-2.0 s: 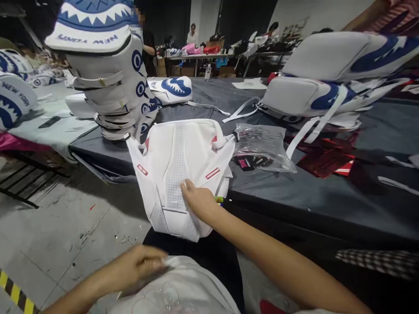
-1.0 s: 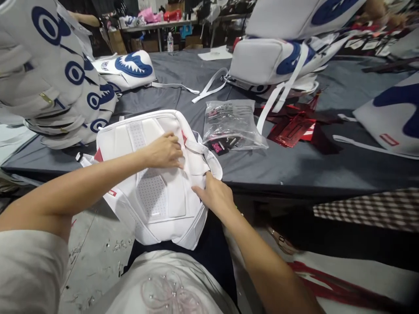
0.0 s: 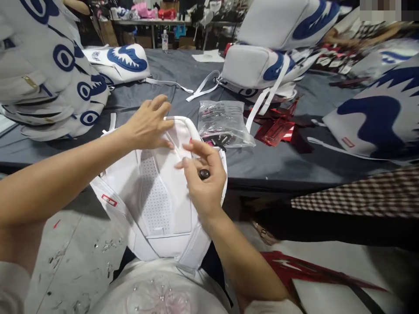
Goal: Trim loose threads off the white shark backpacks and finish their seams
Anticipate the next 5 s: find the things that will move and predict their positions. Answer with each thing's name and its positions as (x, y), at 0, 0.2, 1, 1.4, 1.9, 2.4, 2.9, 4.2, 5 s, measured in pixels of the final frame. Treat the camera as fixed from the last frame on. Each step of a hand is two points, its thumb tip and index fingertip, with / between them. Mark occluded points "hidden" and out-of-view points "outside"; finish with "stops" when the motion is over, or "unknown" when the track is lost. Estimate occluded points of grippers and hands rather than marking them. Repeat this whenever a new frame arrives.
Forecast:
white shark backpack: (164, 188) (158, 184) (152, 178) (152, 176) (153, 176) (161, 186) (183, 230) (179, 209) (179, 205)
green pen-shaped thread trimmer: (204, 174) (209, 177) (220, 186) (208, 183) (208, 184) (205, 189) (184, 197) (181, 188) (187, 185)
left hand: (171, 151)/(168, 134) (172, 162)/(174, 145) (177, 173)/(177, 177) (175, 172)/(177, 178) (175, 172)/(177, 178) (178, 169)/(170, 159) (160, 174)/(158, 171) (168, 178)/(178, 148) (164, 171)/(169, 142)
right hand: (189, 163)/(194, 150) (195, 167)/(200, 157) (200, 176)/(203, 180) (193, 175)/(195, 180) (191, 176)/(195, 180) (192, 183)/(194, 167) (179, 186)/(168, 182) (173, 191)/(170, 185) (178, 185)/(173, 181)

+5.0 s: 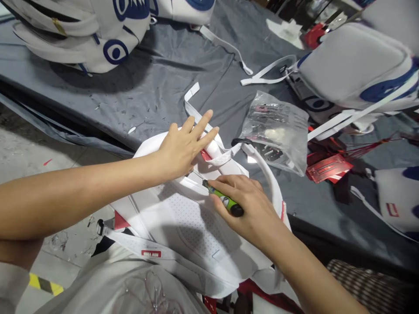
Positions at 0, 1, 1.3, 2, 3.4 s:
white shark backpack: (200, 214) (197, 212) (197, 212) (202, 224) (206, 215)
green pen-shaped thread trimmer: (223, 198) (217, 195) (216, 192) (193, 185) (189, 183)
left hand: (192, 164)/(217, 130) (194, 164)/(218, 130) (193, 164)/(216, 130) (170, 161)/(204, 127) (163, 158)/(199, 122)
right hand: (210, 193)/(204, 183) (207, 192)/(200, 188) (204, 190)/(197, 185) (187, 184)/(182, 174) (186, 181)/(181, 174)

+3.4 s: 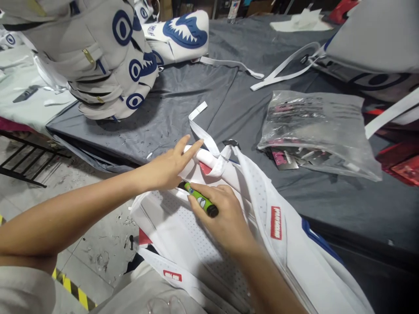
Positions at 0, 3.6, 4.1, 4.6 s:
white shark backpack: (226, 235) (161, 232) (172, 211) (198, 228)
green pen-shaped thread trimmer: (200, 200) hidden hidden (227, 192)
left hand: (176, 176)/(203, 140) (236, 240)/(225, 196) (206, 232)/(208, 221) (182, 203)/(184, 178)

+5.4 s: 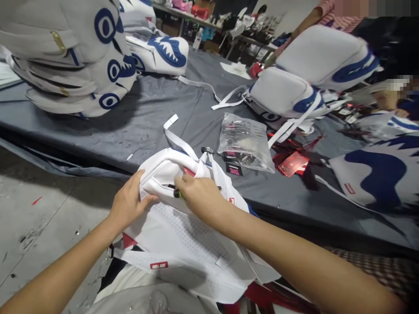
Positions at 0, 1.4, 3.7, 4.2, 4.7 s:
white shark backpack: (190, 227) (170, 211) (308, 204) outside (229, 83)
green pen-shaped thread trimmer: (177, 192) hidden hidden (303, 125) hidden
left hand: (155, 193)/(145, 171) (150, 182)/(139, 167) (356, 262)/(275, 181) outside outside

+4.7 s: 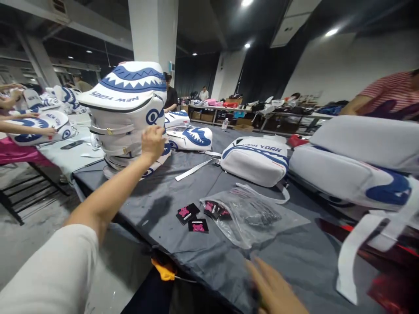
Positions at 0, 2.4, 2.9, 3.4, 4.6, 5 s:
white shark backpack: (124, 94) (159, 238) (160, 243) (166, 247) (161, 239) (158, 229)
green pen-shaped thread trimmer: hidden hidden hidden (214, 305) (207, 305) (202, 260)
left hand: (166, 137)/(163, 130) (173, 293)/(174, 258) (210, 266)/(212, 248) (206, 235)/(200, 223) (197, 207)/(191, 200) (188, 237)/(191, 221)

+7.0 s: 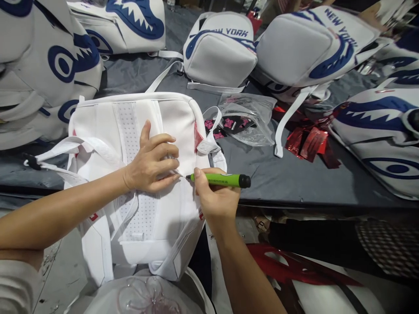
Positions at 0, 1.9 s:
white shark backpack: (139, 181) (173, 233)
left hand: (176, 176)/(173, 171) (220, 251)/(206, 214)

